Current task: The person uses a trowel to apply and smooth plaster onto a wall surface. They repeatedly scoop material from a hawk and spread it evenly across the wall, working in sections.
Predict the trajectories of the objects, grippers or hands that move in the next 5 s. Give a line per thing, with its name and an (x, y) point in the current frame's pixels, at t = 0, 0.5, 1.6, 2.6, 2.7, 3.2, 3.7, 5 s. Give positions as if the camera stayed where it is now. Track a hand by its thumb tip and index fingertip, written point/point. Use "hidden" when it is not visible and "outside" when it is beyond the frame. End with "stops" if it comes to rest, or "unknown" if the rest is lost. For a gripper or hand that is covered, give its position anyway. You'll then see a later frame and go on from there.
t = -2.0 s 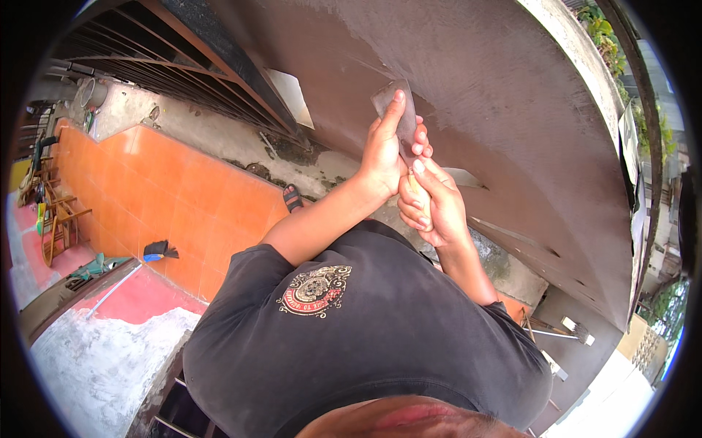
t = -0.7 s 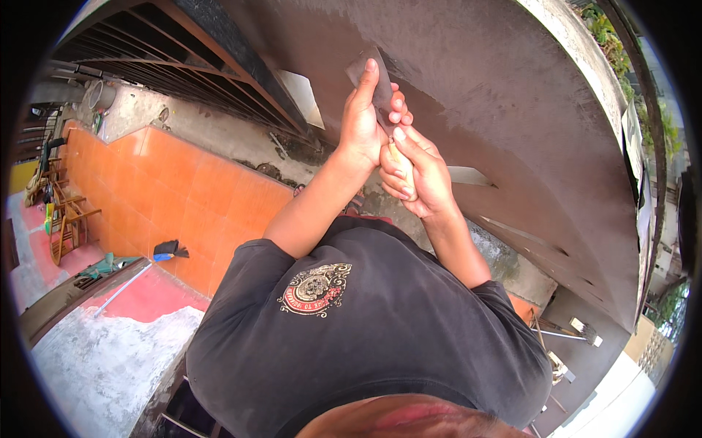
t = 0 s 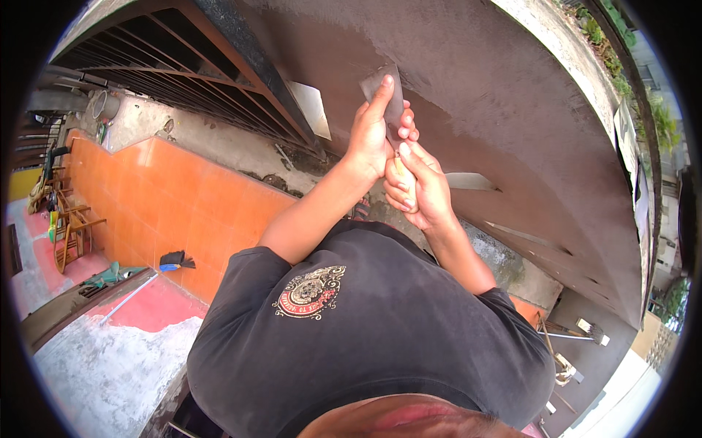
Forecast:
metal scraper with wooden handle: (393, 129) (441, 159) (355, 173) (426, 149) (426, 144) (409, 140) (411, 150) (415, 149)
left hand: (384, 71)/(401, 100) (406, 112)/(432, 130) (340, 183)/(354, 165) (403, 133)/(417, 115) (402, 127)/(417, 111) (388, 120)/(403, 102) (392, 126)/(410, 110) (391, 127)/(411, 110)
right hand: (406, 138)/(391, 137) (451, 173)/(435, 147) (356, 201)/(365, 176) (442, 165)/(419, 142) (441, 158)/(418, 137) (422, 153)/(403, 130) (423, 164)/(405, 141) (425, 161)/(406, 138)

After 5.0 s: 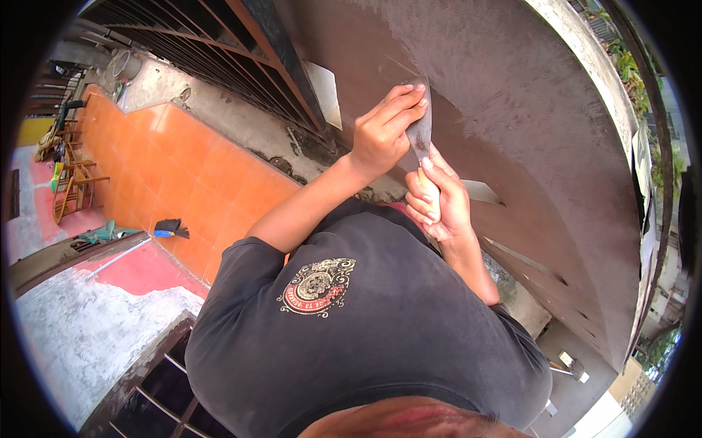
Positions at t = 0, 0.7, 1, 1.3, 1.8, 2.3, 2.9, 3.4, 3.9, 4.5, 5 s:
metal scraper with wooden handle: (421, 145) (414, 137) (413, 134) (414, 129) (414, 128) (411, 130) (408, 132) (405, 135) (414, 146) (411, 143) (418, 138)
left hand: (400, 119)/(422, 104) (397, 105)/(416, 93) (398, 105)/(414, 94) (399, 104)/(417, 93) (397, 102)/(410, 89) (394, 107)/(404, 91) (383, 106)/(401, 89) (391, 109)/(406, 94) (397, 110)/(412, 99) (394, 106)/(408, 93) (392, 103)/(413, 87)
right hand: (430, 158)/(413, 133) (419, 147)/(405, 122) (421, 148)/(405, 123) (424, 144)/(409, 121) (426, 141)/(407, 117) (427, 146)/(406, 123) (414, 146)/(404, 130) (417, 157)/(409, 141) (424, 160)/(416, 144) (422, 155)/(411, 140) (431, 151)/(416, 130)

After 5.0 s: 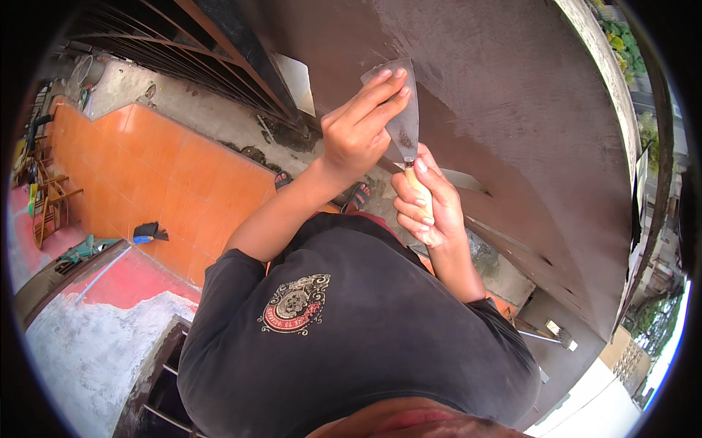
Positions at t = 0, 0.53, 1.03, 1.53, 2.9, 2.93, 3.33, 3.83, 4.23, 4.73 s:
metal scraper with wooden handle: (406, 140) (404, 143) (397, 127) (392, 121) (402, 132) (405, 138) (407, 134) (468, 172) (359, 88) (408, 95)
left hand: (376, 100)/(401, 84) (377, 101)/(399, 84) (370, 88)/(397, 69) (369, 90)/(392, 69) (378, 96)/(407, 82) (377, 95)/(407, 81) (386, 85)/(405, 71) (389, 140)/(401, 134) (340, 144)/(351, 142) (334, 163)/(342, 164)
right hand: (421, 154)/(404, 130) (418, 155)/(404, 135) (420, 143)/(401, 122) (413, 146)/(398, 123) (423, 161)/(410, 140) (423, 161)/(410, 139) (420, 146)/(406, 125) (481, 196)/(471, 166) (382, 102)/(363, 90) (429, 124)/(412, 101)

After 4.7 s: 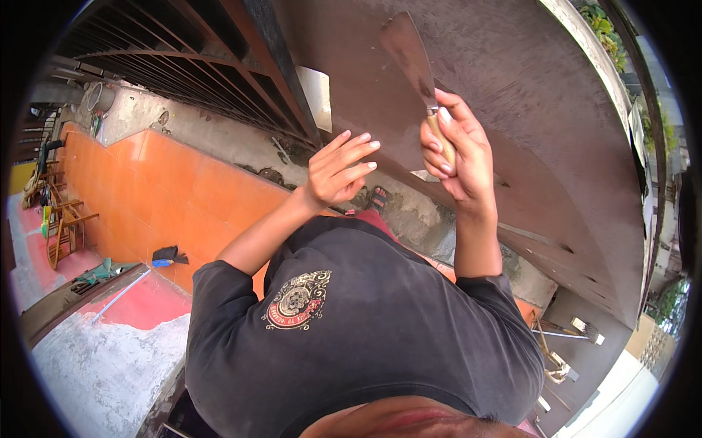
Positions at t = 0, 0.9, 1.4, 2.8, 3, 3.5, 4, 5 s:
metal scraper with wooden handle: (426, 92) (430, 133) (446, 140) (431, 131) (430, 128) (421, 130) (450, 137) (443, 145)
left hand: (362, 163)/(370, 162) (410, 126)/(401, 107) (421, 107)/(428, 99) (410, 113)/(416, 100) (410, 110)/(417, 95) (405, 109)/(412, 91) (427, 133)/(436, 137) (412, 116)/(428, 102)
right hand: (447, 115)/(429, 97) (443, 154)/(424, 123) (461, 158)/(443, 132) (454, 148)/(431, 121) (448, 148)/(427, 118) (433, 159)/(419, 123) (461, 169)/(458, 132) (463, 164)/(442, 127)

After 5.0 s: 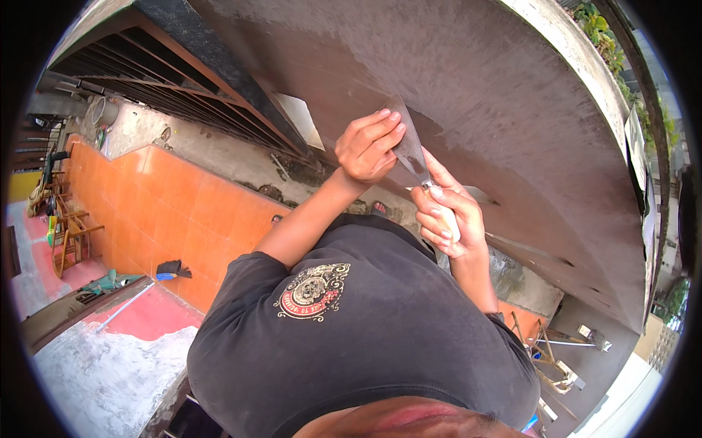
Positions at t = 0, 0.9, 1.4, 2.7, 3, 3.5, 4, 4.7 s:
metal scraper with wooden handle: (419, 170) (411, 163) (420, 174) (405, 162) (400, 159) (378, 138) (395, 154) (394, 150)
left hand: (388, 139)/(402, 125) (381, 132)/(391, 118) (390, 142)/(405, 132) (377, 133)/(387, 125) (368, 128)/(379, 116) (348, 115)/(355, 98) (365, 127)/(375, 115) (358, 118)/(365, 108)
right hand: (439, 190)/(419, 150) (431, 182)/(412, 144) (431, 182)/(413, 145) (415, 172)/(398, 138) (412, 167)/(391, 130) (404, 155)/(380, 125) (407, 160)/(384, 127) (402, 156)/(385, 126)

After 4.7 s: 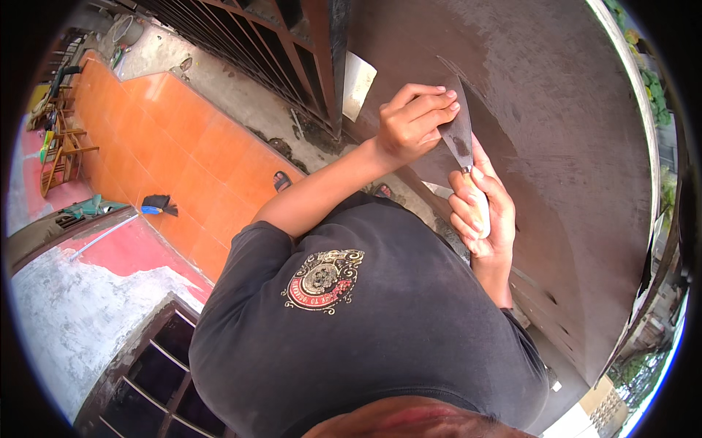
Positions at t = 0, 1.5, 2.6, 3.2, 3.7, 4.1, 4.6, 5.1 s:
metal scraper with wooden handle: (462, 153) (419, 105) (434, 98) (461, 158) (463, 178) stops
left hand: (433, 109)/(447, 103) (396, 66)/(407, 63) (406, 159)/(412, 161) (433, 180)/(445, 153) (461, 151)/(477, 152) (474, 122)/(487, 134) (468, 110)/(479, 128) (466, 112)/(477, 130)
right hand: (473, 164)/(458, 126) (438, 119)/(421, 88) (436, 121)/(435, 84) (463, 198)/(463, 161) (461, 206)/(481, 170) (484, 202)/(475, 165) (479, 196)/(473, 161) (478, 199)/(471, 162)

